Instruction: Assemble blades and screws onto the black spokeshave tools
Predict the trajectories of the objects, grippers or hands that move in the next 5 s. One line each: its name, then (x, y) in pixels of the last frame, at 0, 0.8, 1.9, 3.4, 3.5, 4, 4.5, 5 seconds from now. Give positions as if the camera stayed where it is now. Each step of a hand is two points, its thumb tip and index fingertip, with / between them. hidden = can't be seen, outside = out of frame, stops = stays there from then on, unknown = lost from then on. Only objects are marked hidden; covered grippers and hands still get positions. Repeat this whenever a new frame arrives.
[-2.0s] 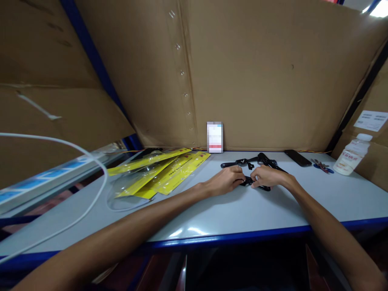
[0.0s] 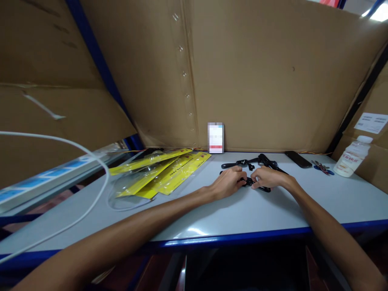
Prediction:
left hand: (243, 181)/(245, 182) (237, 181)/(243, 184) (239, 185)/(241, 191) (242, 181)/(246, 185) (242, 183)/(247, 186) (237, 182)/(247, 187) (239, 183)/(248, 186) (247, 186)/(245, 188)

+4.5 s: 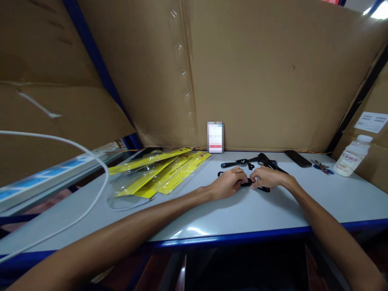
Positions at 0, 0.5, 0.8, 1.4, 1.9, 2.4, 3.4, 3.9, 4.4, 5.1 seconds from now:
black spokeshave: (246, 182) (246, 182) (246, 182) (245, 182) (245, 182) (246, 182) (246, 180) (240, 180) (216, 183) (220, 182)
black spokeshave: (272, 164) (272, 164) (272, 164) (272, 164) (272, 164) (271, 164) (271, 163) (265, 155) (253, 175) (251, 179)
left hand: (239, 182)/(247, 185) (246, 186)/(245, 188) (243, 182)/(244, 180) (241, 181)/(244, 182) (243, 181)/(245, 182) (246, 188)/(246, 182) (242, 184)/(248, 181) (242, 179)/(239, 181) (226, 174)/(221, 179) (222, 170)/(221, 171)
right hand: (252, 189)/(256, 188) (252, 189)/(255, 187) (252, 189)/(255, 188) (252, 189)/(256, 188) (260, 173)/(263, 171) (271, 173)/(269, 169) (273, 170)/(271, 163) (272, 158)/(272, 152) (263, 177)/(259, 172) (260, 164)/(253, 164)

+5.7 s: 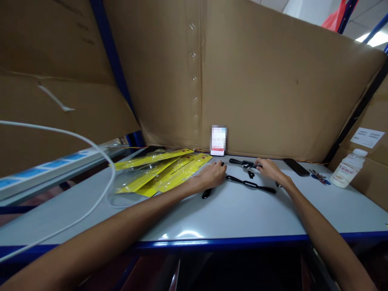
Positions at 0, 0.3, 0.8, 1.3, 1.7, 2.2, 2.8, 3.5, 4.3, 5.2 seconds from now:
black spokeshave: (214, 179) (216, 172) (220, 170) stops
black spokeshave: (247, 164) (248, 164) (233, 160) stops
flat steel blade: (262, 169) (262, 169) (262, 169) (262, 169) (260, 169) (256, 179) stops
small black cap plate: (251, 175) (251, 175) (251, 175) (251, 175) (251, 175) (251, 175) (251, 175) (248, 175) (250, 171) (261, 172)
left hand: (221, 174)/(223, 173) (224, 170)/(227, 168) (236, 174)/(238, 170) (233, 176)/(234, 173) (230, 174)/(235, 171) (227, 173)/(235, 171) (226, 176)/(235, 174) (227, 171)/(233, 171) (229, 173)/(236, 170) (241, 185)/(241, 186)
right hand: (258, 168)/(255, 166) (254, 169)/(252, 165) (253, 160)/(250, 157) (272, 161)/(268, 160) (266, 172)/(261, 173) (277, 167)/(274, 169) (261, 182)/(260, 182) (251, 177)/(248, 171) (251, 177)/(248, 171) (263, 172)/(261, 168)

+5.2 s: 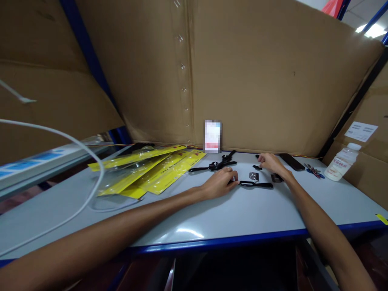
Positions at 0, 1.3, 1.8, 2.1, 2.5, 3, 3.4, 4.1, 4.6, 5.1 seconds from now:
flat steel blade: (254, 175) (250, 174) (249, 171) (249, 172) (250, 171) (258, 160) (245, 175) (245, 179) (247, 187) (248, 190)
right hand: (260, 168)/(258, 164) (254, 180)/(253, 173) (252, 177)/(250, 169) (251, 178)/(252, 171) (252, 177)/(252, 167) (257, 161)/(261, 162) (244, 174)/(246, 176) (247, 177)/(249, 179) (249, 181)/(249, 184) (249, 177)/(248, 180)

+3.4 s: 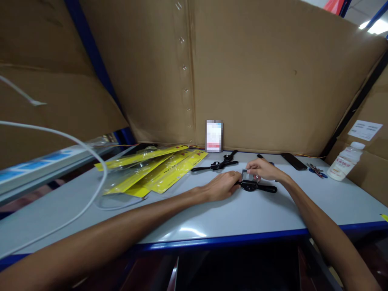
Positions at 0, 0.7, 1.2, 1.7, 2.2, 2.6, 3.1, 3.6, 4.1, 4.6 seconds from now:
flat steel blade: (246, 175) (247, 178) (248, 187) stops
right hand: (246, 174)/(248, 175) (248, 177)/(250, 179) (251, 181)/(251, 184) (251, 176)/(249, 180) (255, 193)/(250, 180) (253, 195)/(247, 184) (251, 191)/(248, 181) (262, 168)/(262, 169) (256, 173)/(260, 173) (259, 174)/(257, 173)

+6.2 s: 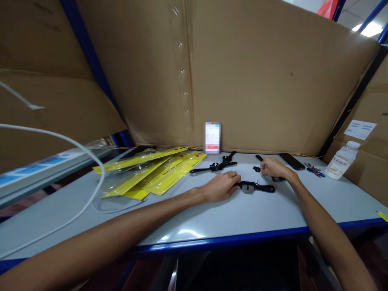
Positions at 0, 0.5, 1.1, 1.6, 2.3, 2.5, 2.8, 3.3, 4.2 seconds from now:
small black cap plate: (257, 169) (257, 169) (256, 162) (247, 186) (247, 189) stops
small silver screw: (256, 175) (256, 175) (256, 175) hidden hidden hidden (255, 171) (245, 186) hidden
right hand: (263, 173)/(263, 175) (262, 172)/(259, 172) (255, 165)/(257, 167) (249, 185)/(249, 184) (260, 183)/(257, 180) (260, 182)/(258, 183) (257, 176)/(255, 176) (247, 189)/(247, 190) (252, 185)/(247, 190)

